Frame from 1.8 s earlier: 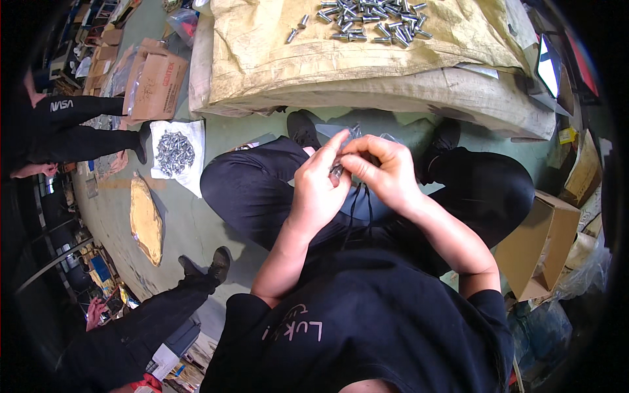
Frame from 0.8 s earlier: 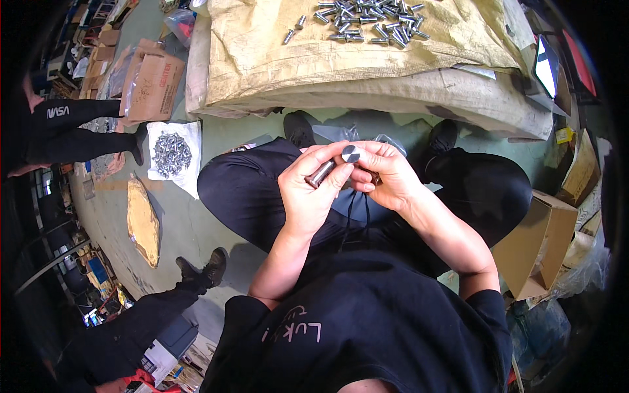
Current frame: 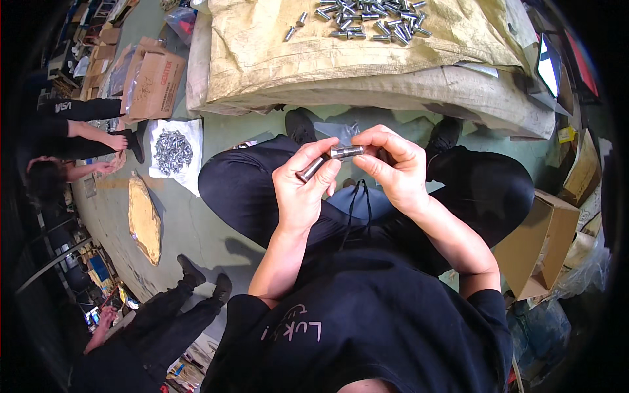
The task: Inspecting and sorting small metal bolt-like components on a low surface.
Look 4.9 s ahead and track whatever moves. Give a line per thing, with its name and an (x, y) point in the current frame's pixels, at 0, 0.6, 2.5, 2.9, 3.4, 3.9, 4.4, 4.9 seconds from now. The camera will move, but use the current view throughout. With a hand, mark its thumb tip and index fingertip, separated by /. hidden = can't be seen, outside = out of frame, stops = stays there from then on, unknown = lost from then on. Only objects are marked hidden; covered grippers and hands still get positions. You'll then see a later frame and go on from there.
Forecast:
steel flat-head bolt: (346, 152) (344, 151) hidden hidden (374, 177) hidden hidden hidden
steel flat-head bolt: (312, 168) (309, 167) (339, 164) (344, 149) stops
steel flat-head bolt: hidden hidden (334, 184) (311, 161) stops
left hand: (337, 163)/(333, 141) (336, 161)/(330, 140) (320, 145)/(348, 139) (327, 157)/(327, 141) (333, 162)/(329, 138) stops
right hand: (358, 161)/(356, 143) (355, 159)/(351, 142) (343, 167)/(335, 151) (354, 154)/(348, 143) (358, 155)/(349, 142) stops

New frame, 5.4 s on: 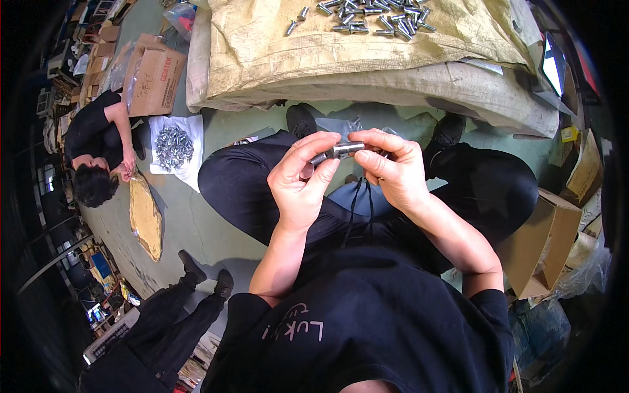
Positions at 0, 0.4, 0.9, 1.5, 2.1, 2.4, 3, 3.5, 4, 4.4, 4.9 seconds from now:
steel flat-head bolt: (348, 148) (350, 146) (356, 148) (366, 162) (376, 176) (376, 175) (378, 173) (371, 177) (371, 182) (385, 165) (400, 169)
steel flat-head bolt: (317, 159) (320, 157) (328, 168) (337, 181) (348, 148) (346, 151) (343, 145) (342, 153) (355, 159) (234, 178) hidden
small handful of steel bolts: hidden (307, 168) (310, 169) (309, 168) (309, 167) (308, 166) (303, 167) (312, 173) (325, 176) (209, 193) (221, 204)
left hand: (338, 161)/(329, 138) (339, 159)/(330, 134) (334, 156)/(337, 137) (331, 150)/(345, 131) (339, 158)/(335, 136) (335, 156)/(337, 136) (334, 158)/(331, 140) (345, 163)/(335, 140) (355, 166)/(348, 148) (218, 182)/(219, 165) (219, 175)/(224, 181)
right hand: (358, 156)/(351, 137) (362, 152)/(354, 135) (372, 140)/(360, 149) (345, 169)/(335, 159) (360, 153)/(351, 140) (355, 167)/(349, 145) (365, 142)/(355, 137) (363, 144)/(351, 156) (356, 152)/(347, 164) (381, 133)/(361, 143) (388, 141)/(382, 145)

